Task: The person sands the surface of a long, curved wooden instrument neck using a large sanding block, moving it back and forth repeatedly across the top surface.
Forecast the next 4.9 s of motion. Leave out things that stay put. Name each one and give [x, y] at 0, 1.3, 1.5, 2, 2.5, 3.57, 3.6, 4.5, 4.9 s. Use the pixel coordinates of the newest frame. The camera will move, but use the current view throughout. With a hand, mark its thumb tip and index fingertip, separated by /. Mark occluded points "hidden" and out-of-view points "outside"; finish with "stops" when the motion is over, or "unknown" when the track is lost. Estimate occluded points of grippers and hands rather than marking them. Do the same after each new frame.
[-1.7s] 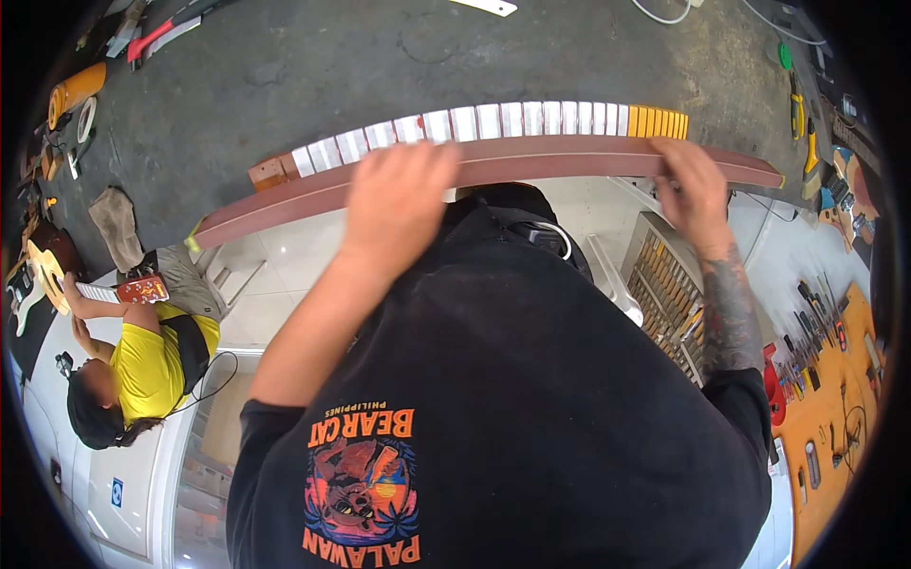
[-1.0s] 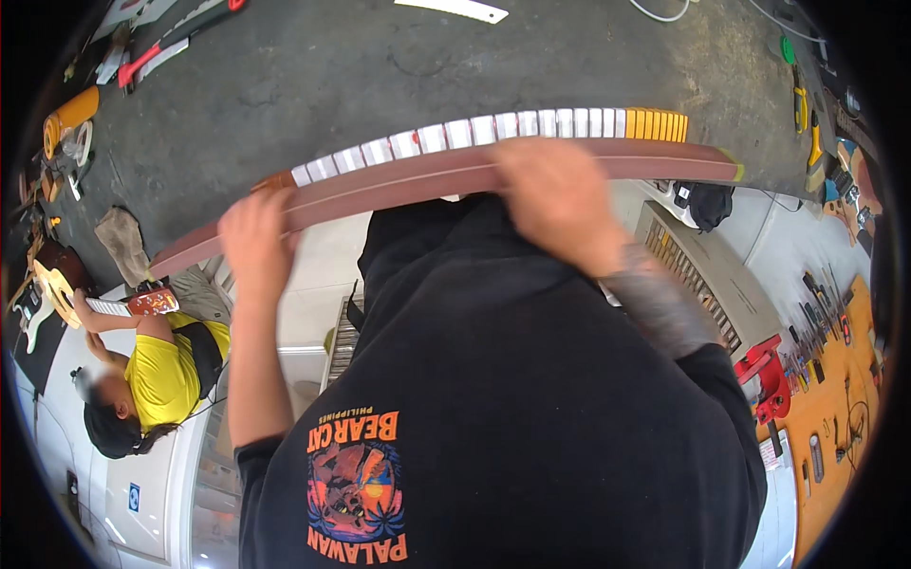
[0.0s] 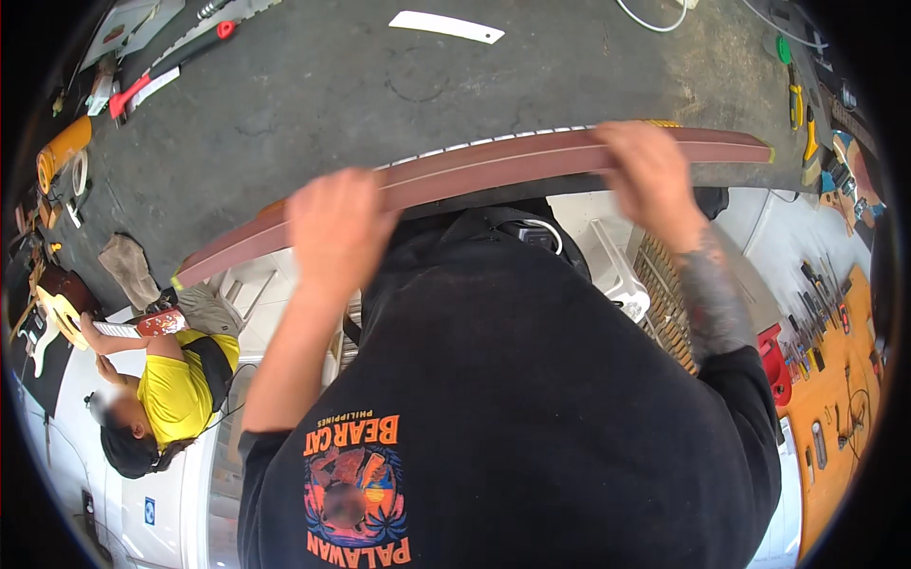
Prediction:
long reddish-brown sanding beam: [491, 162] [386, 189] [487, 167] [457, 186] [427, 199] [378, 219] [382, 218] [495, 191] [504, 188]
left hand: [379, 215]/[373, 174] [273, 241]/[260, 213] [418, 198]/[414, 169] [356, 223]/[353, 191] [319, 238]/[312, 211] [295, 250]/[292, 222] [288, 253]/[285, 225] [411, 221]/[416, 193] [426, 218]/[429, 201]
right hand: [613, 162]/[597, 132] [469, 184]/[452, 159] [636, 158]/[627, 132] [588, 180]/[576, 158] [544, 193]/[531, 172] [517, 207]/[492, 181] [507, 211]/[481, 184] [633, 191]/[622, 166] [644, 192]/[628, 162]

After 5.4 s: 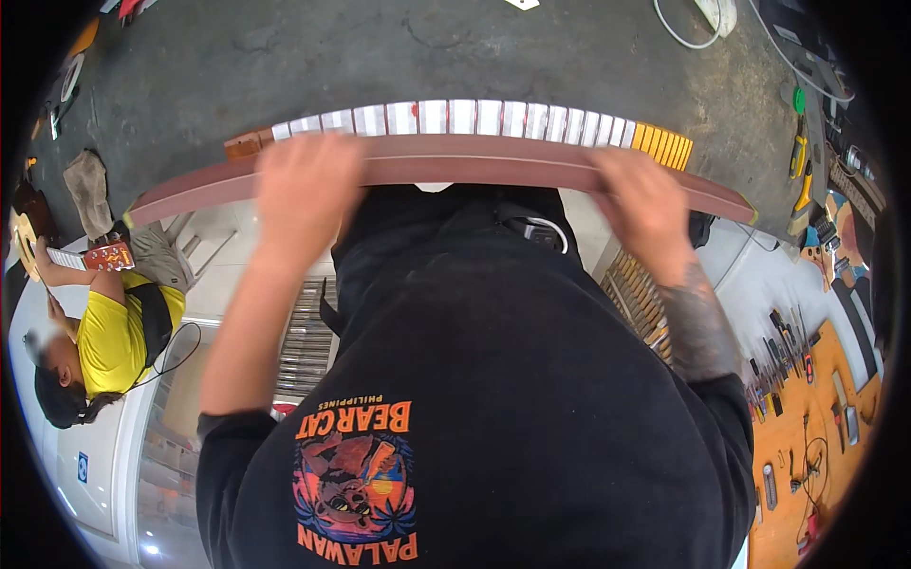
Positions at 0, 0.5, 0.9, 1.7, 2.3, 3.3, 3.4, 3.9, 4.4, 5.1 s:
long reddish-brown sanding beam: [467, 159] [424, 151] [373, 142] [495, 135] [518, 131] [404, 139] [499, 142] [438, 145] [401, 138] [526, 132]
left hand: [346, 179]/[354, 145] [293, 184]/[299, 140] [233, 175]/[230, 131] [373, 168]/[383, 118] [424, 162]/[420, 111] [292, 169]/[277, 129] [445, 172]/[411, 128] [331, 173]/[317, 131] [293, 166]/[274, 127] [448, 164]/[439, 108]
right hand: [598, 188]/[592, 152] [551, 179]/[545, 141] [477, 161]/[467, 122] [632, 168]/[628, 131] [652, 161]/[645, 125] [528, 157]/[515, 122] [644, 175]/[635, 141] [573, 170]/[556, 133] [522, 155]/[511, 119] [665, 163]/[653, 126]

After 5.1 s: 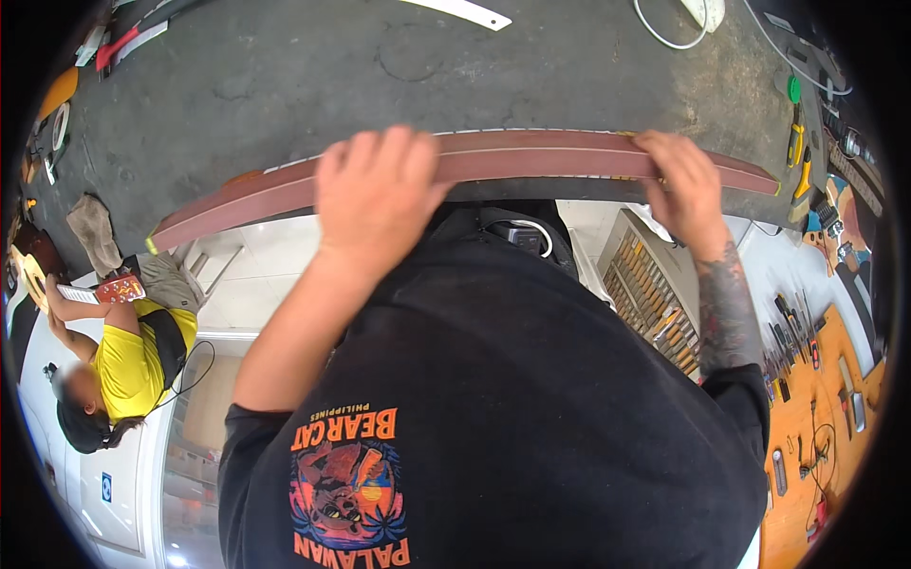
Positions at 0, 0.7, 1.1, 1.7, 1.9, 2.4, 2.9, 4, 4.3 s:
long reddish-brown sanding beam: [510, 154] [496, 160] [497, 175] [508, 182] [401, 190] [484, 185] [512, 182] [505, 181] [362, 190]
left hand: [437, 188]/[422, 138] [392, 190]/[382, 151] [413, 200]/[417, 163] [430, 206]/[443, 169] [289, 218]/[285, 183] [407, 199]/[416, 173] [449, 200]/[458, 179] [433, 199]/[451, 167] [251, 222]/[241, 187]
right hand: [653, 171]/[638, 137] [622, 174]/[607, 147] [642, 188]/[628, 159] [649, 198]/[637, 170] [519, 205]/[503, 174] [634, 200]/[619, 174] [661, 203]/[650, 174] [649, 197]/[635, 167] [466, 204]/[444, 171]

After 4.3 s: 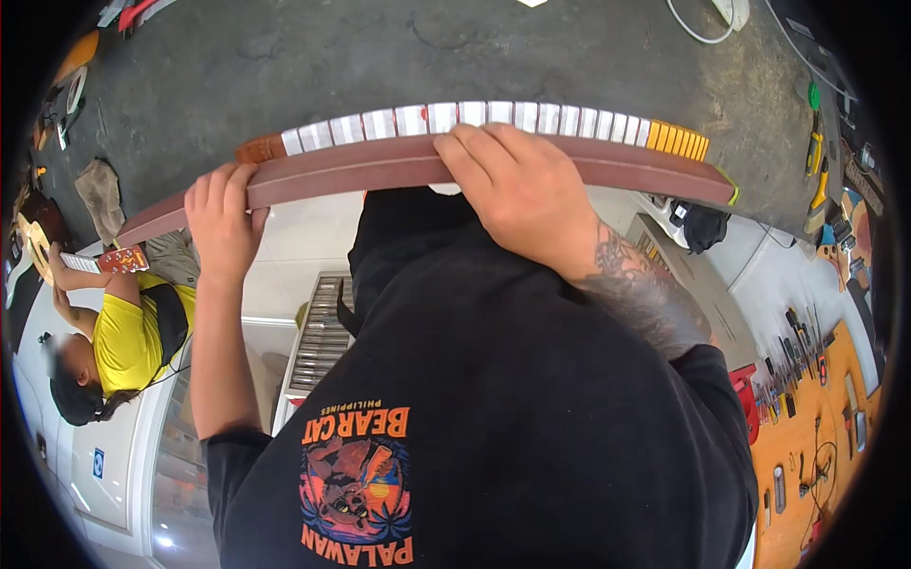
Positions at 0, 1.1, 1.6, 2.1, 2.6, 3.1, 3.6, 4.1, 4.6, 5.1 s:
long reddish-brown sanding beam: [379, 165] [393, 148] [415, 136] [439, 145] [447, 153] [507, 155] [528, 162] [534, 165] [510, 166] [487, 156]
left hand: [261, 199]/[252, 159] [267, 186]/[257, 145] [272, 178]/[269, 135] [309, 177]/[309, 133] [330, 184]/[333, 144] [411, 174]/[423, 141] [437, 181]/[453, 149] [453, 181]/[465, 158] [415, 190]/[430, 152] [399, 184]/[403, 146]
right hand: [488, 183]/[467, 146] [504, 160]/[471, 122] [514, 152]/[486, 113] [557, 166]/[534, 129] [569, 169]/[551, 140] [647, 176]/[634, 146] [670, 185]/[658, 156] [673, 191]/[659, 160] [655, 186]/[635, 153] [635, 176]/[614, 142]

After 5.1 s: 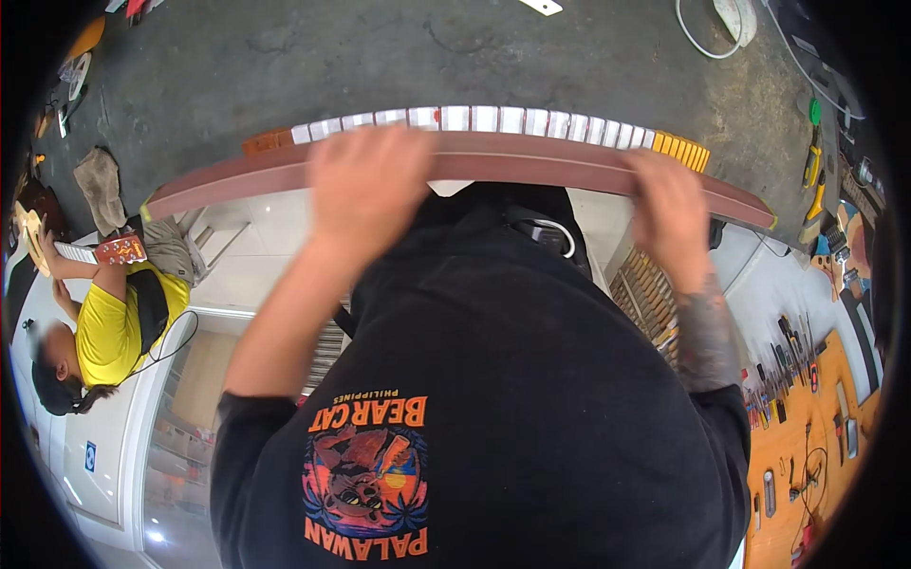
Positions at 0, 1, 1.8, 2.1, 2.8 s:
long reddish-brown sanding beam: [501, 156] [432, 136] [413, 250] [441, 270] [461, 273]
left hand: [410, 178]/[419, 140] [294, 168]/[292, 124] [301, 247]/[302, 216] [339, 259]/[347, 237] [359, 276]/[360, 259]
right hand: [642, 186]/[626, 152] [542, 161]/[513, 119] [527, 286]/[517, 254] [553, 298]/[547, 278] [566, 293]/[575, 280]

